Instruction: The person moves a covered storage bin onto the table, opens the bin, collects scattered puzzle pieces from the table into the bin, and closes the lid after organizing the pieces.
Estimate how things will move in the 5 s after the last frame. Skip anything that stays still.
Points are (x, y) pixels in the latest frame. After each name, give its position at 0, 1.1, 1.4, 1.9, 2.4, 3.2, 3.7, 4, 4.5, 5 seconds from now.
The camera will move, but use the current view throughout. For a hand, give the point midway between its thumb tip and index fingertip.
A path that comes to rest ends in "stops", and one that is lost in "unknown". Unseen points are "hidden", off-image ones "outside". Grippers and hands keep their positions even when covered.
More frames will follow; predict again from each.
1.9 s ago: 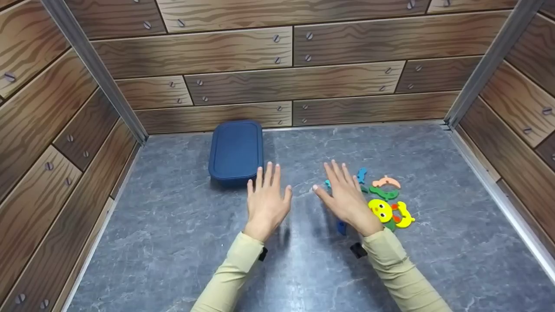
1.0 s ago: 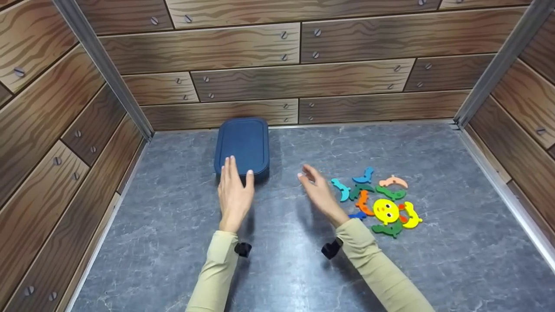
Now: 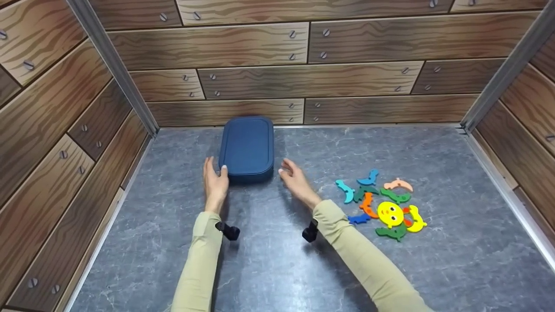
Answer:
dark blue storage bin: (248, 154) (247, 154) (248, 155) (248, 155) (251, 155) (256, 156) (260, 156) (263, 156) (268, 156) (272, 157)
dark blue bin lid: (247, 146) (247, 146) (248, 146) (248, 146) (251, 147) (256, 147) (260, 147) (263, 148) (268, 149) (272, 149)
left hand: (228, 165) (231, 165) (231, 165) (232, 166) (234, 167) (239, 167) (243, 168) (246, 168) (250, 169) (255, 170)
right hand: (290, 169) (280, 163) (280, 164) (281, 164) (284, 164) (289, 166) (293, 166) (296, 166) (301, 167) (306, 167)

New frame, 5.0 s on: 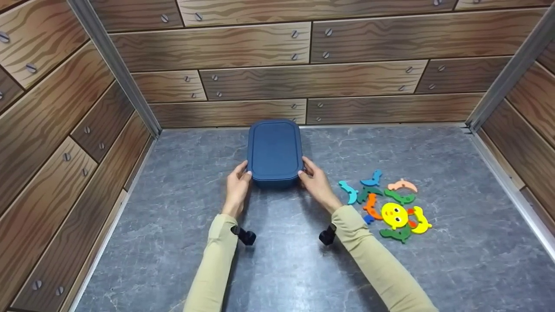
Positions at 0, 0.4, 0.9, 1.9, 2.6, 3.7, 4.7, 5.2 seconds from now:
dark blue storage bin: (275, 158) (279, 159) (284, 159) (295, 159) (300, 159) (303, 164) (304, 172) (303, 175)
dark blue bin lid: (275, 150) (279, 151) (284, 151) (296, 151) (300, 152) (303, 157) (304, 165) (303, 169)
left hand: (258, 171) (261, 171) (266, 171) (278, 172) (283, 173) (284, 179) (285, 188) (283, 191)
right hand: (309, 168) (312, 168) (319, 166) (331, 167) (336, 168) (339, 176) (339, 186) (339, 190)

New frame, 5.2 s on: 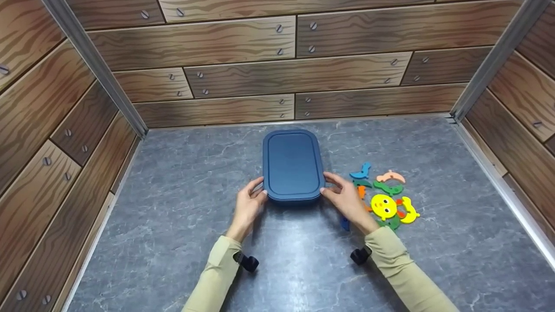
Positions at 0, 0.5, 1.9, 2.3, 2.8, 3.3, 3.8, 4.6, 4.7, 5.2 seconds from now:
dark blue storage bin: (293, 171) (293, 175) (293, 189) (294, 194) (295, 199) stops
dark blue bin lid: (293, 165) (293, 168) (293, 184) (294, 188) (295, 193) stops
left hand: (274, 187) (273, 192) (272, 208) (272, 214) (273, 221) (275, 225) (279, 228) (282, 227) (281, 227) (277, 221)
right hand: (329, 184) (328, 188) (331, 206) (332, 211) (334, 217) (336, 221) (332, 225) (333, 224) stops

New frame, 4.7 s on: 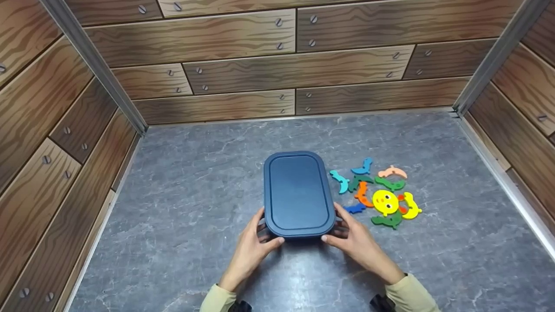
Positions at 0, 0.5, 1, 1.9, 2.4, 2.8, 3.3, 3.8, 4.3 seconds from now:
dark blue bin lid: (298, 193) (298, 193) (298, 192) (296, 189) (291, 188) (283, 187) (272, 185) (257, 186) (245, 185)
left hand: (282, 223) (279, 218) (277, 215) (274, 214) (267, 213) (261, 212) (249, 211) (234, 213) (222, 214)
right hand: (334, 220) (335, 216) (337, 210) (336, 209) (331, 209) (323, 207) (312, 204) (299, 205) (287, 210)

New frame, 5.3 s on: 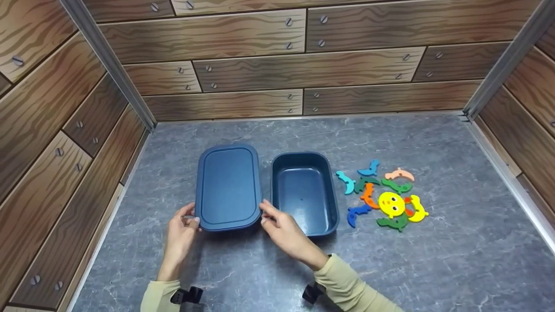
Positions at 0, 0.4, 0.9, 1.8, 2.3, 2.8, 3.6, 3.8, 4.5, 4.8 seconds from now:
left hand: (207, 213) (204, 217) (207, 219) (210, 219) (212, 222) (214, 226) (218, 216) (227, 212) (261, 209) (270, 204)
right hand: (269, 213) (261, 220) (257, 227) (258, 229) (257, 231) (257, 231) (251, 225) (251, 224) (274, 215) (294, 211)

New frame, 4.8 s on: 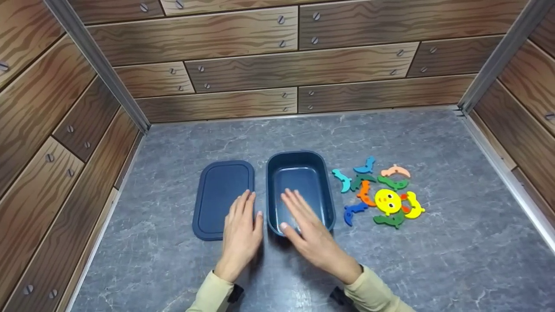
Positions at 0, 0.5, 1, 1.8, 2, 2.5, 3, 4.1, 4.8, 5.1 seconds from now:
dark blue puzzle piece: (352, 210) (352, 210) (352, 210) (352, 210) (352, 210) (352, 210) (352, 210) (353, 213) (360, 203) (360, 195)
left hand: (266, 205) (276, 201) stops
right hand: (290, 211) (314, 213) (339, 208) (364, 204) (363, 205) (360, 212) (355, 216) (357, 216) (364, 208) (365, 200)

